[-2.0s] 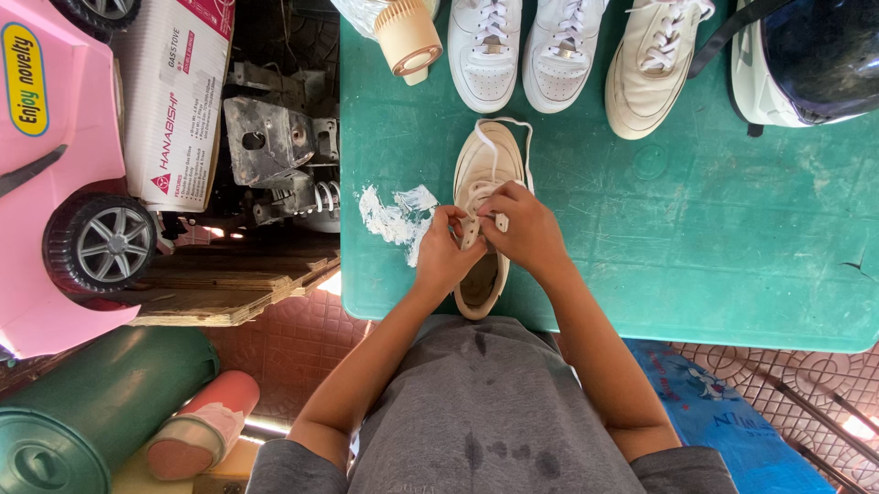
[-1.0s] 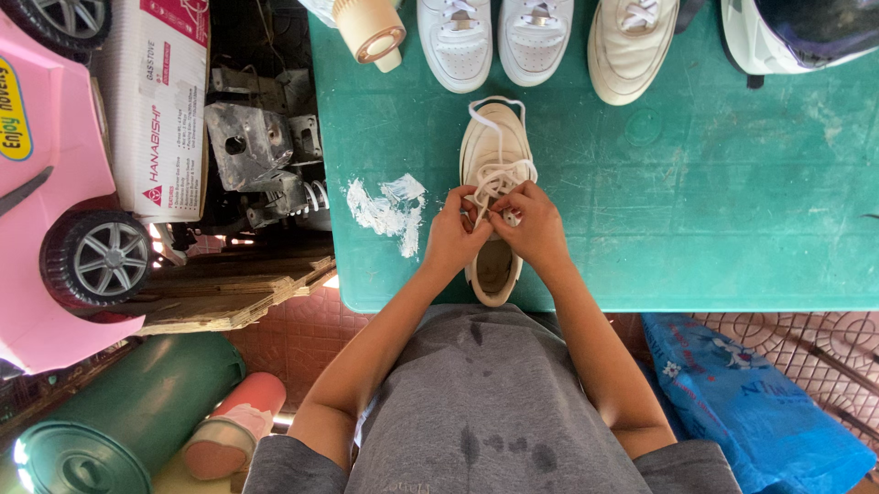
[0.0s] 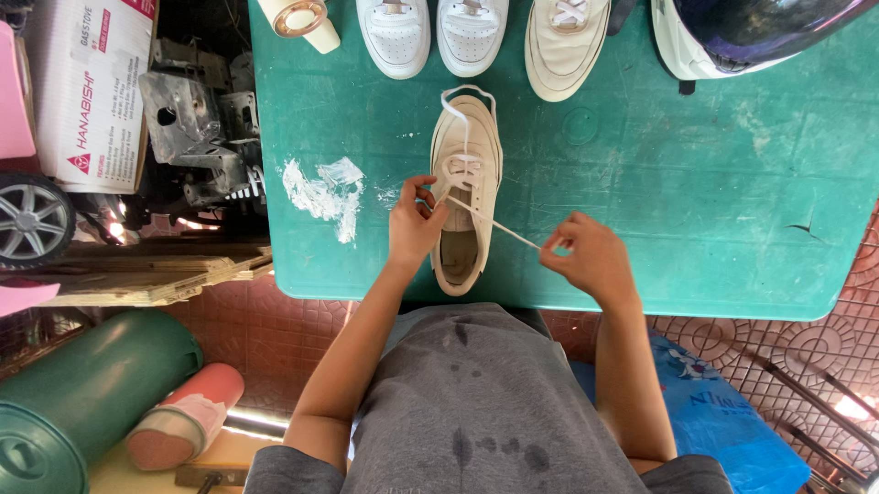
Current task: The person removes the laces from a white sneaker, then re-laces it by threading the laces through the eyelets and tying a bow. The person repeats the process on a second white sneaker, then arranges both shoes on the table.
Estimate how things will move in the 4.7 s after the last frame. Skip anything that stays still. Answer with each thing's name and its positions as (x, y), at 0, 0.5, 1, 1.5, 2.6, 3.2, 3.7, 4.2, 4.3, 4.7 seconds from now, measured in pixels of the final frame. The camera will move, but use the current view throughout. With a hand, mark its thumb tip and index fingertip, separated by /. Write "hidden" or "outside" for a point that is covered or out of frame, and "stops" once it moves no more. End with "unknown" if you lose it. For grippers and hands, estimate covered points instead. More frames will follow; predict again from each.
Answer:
left hand: (442, 205)/(432, 181) (448, 188)/(442, 184) (468, 216)/(437, 180) (459, 205)/(447, 181) (457, 193)/(442, 190) (459, 206)/(443, 209) (455, 205)/(443, 209) (464, 206)/(446, 200) stops
right hand: (543, 251)/(551, 250) (477, 215)/(479, 199) (484, 217)/(491, 210) (542, 244)/(549, 239) (463, 215)/(472, 214) (469, 208)/(478, 207) (489, 223)/(500, 223) (488, 208)/(498, 209) (485, 190)/(495, 187) (471, 177)/(477, 176)

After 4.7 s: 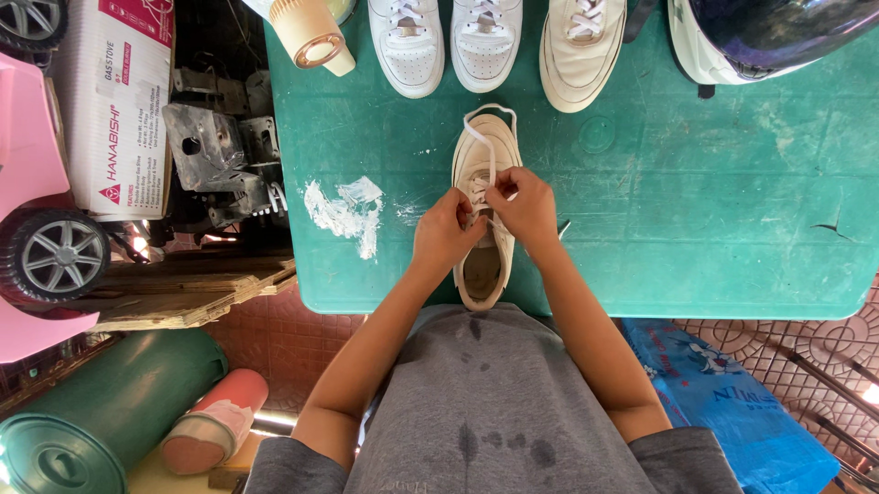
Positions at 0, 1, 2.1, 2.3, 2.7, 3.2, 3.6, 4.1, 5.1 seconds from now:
white shoelace: (485, 188) (534, 214) (522, 197) (520, 202) (507, 189) (500, 188) (500, 189) (497, 194) (492, 198)
left hand: (484, 219)/(464, 211) (514, 221)/(513, 211) (467, 181)/(463, 178) (484, 179)/(489, 147) (491, 212)/(485, 209) (485, 221)/(489, 213) (489, 220)/(490, 211) (482, 217)/(474, 213) (463, 186)/(464, 188)
right hand: (489, 188)/(495, 186) (582, 207)/(571, 201) (608, 224)/(614, 214) (553, 230)/(557, 219) (524, 208)/(518, 195) (505, 210)/(508, 199) (503, 211)/(507, 204) (508, 210)/(523, 197) (488, 245)/(496, 207)

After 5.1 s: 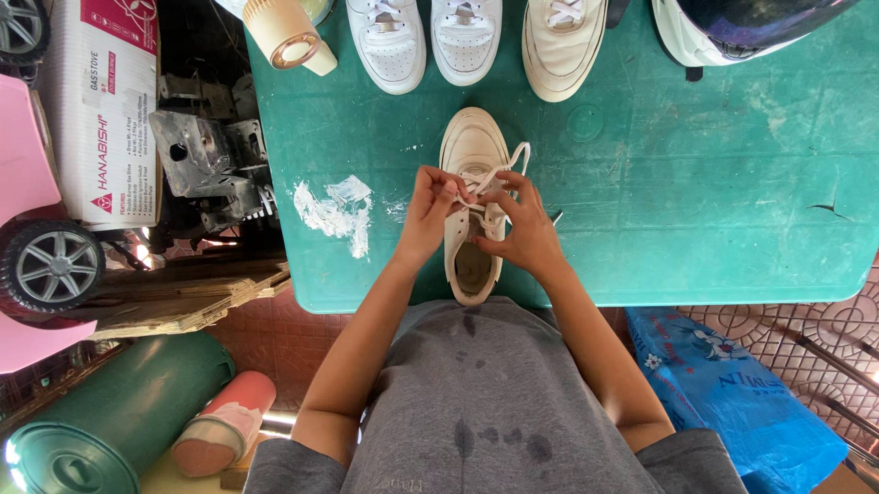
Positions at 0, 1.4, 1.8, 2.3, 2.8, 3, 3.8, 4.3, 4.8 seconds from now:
left hand: (450, 183)/(451, 185) (477, 214)/(471, 203) (459, 240)/(452, 232) (480, 214)/(474, 203) (474, 215)/(470, 209) (471, 221)/(469, 211) (476, 231)/(463, 220) (459, 214)/(452, 210) (466, 188)/(459, 183)
right hand: (478, 241)/(484, 203) (475, 228)/(507, 163) (474, 229)/(512, 163) (475, 233)/(500, 172) (482, 237)/(489, 186) (478, 234)/(487, 186) (480, 228)/(486, 182) (489, 221)/(492, 197) (484, 181)/(489, 171)

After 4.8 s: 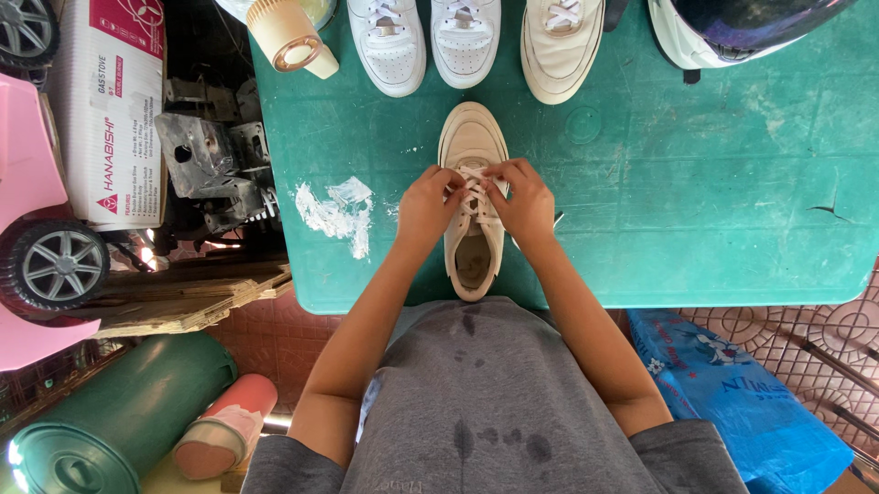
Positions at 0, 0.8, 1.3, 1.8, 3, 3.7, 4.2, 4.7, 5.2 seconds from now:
left hand: (465, 191)/(459, 186) (466, 206)/(459, 203) (471, 200)/(466, 194) (456, 198)/(456, 186) (464, 213)/(460, 209) (464, 212)/(453, 210) (461, 225)/(453, 226) (434, 195)/(436, 198) (500, 243)/(510, 221)
right hand: (483, 183)/(488, 174) (482, 197)/(487, 190) (485, 193)/(489, 187) (482, 204)/(488, 203) (489, 195)/(484, 172) (484, 223)/(492, 216) (491, 218)/(498, 219) (530, 229)/(533, 234) (518, 236)/(515, 240)

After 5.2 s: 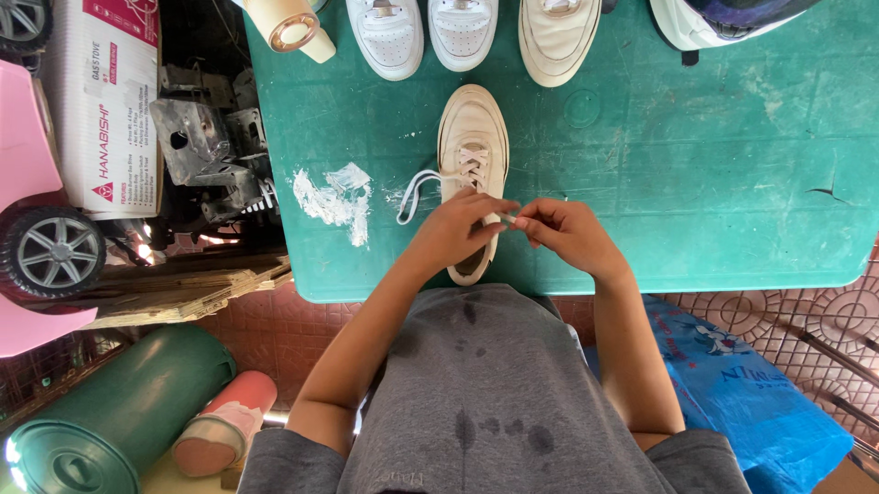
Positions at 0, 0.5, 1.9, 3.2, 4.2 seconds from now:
white shoelace: (464, 176) (485, 193) (489, 170) (478, 165) (481, 180)
left hand: (501, 231)/(512, 208) (460, 183)/(461, 176) (446, 184)/(442, 177) (470, 209)/(450, 172) (461, 203)/(459, 198)
right hand: (520, 223)/(516, 228) (569, 238)/(568, 224) (550, 224)/(557, 208) (479, 176)/(474, 168) (481, 216)/(482, 211)

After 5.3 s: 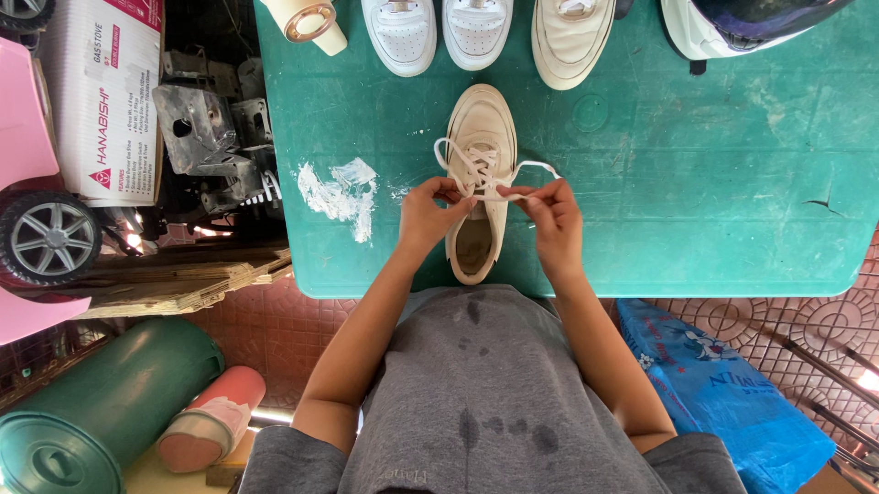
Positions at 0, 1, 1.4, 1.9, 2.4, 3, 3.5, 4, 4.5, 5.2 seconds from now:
white shoelace: (482, 180) (481, 174) (485, 178) (482, 181) (481, 181) (483, 180) (484, 171) (488, 186) (483, 190) (506, 179)
left hand: (472, 201)/(459, 192) (461, 186)/(461, 190) (457, 188)/(450, 186) (466, 197)/(465, 188) (482, 211)/(458, 197) (470, 204)/(455, 201) (479, 209)/(479, 202) (473, 176)/(462, 157) (354, 142)/(371, 153) (504, 182)/(518, 168)
right hand: (534, 196)/(533, 196) (480, 208)/(484, 195) (489, 205)/(494, 200) (522, 197)/(514, 201) (488, 201)/(494, 190) (496, 215)/(505, 220) (516, 194)/(517, 172) (547, 197)/(549, 214) (588, 219)/(573, 226) (553, 223)/(541, 216)

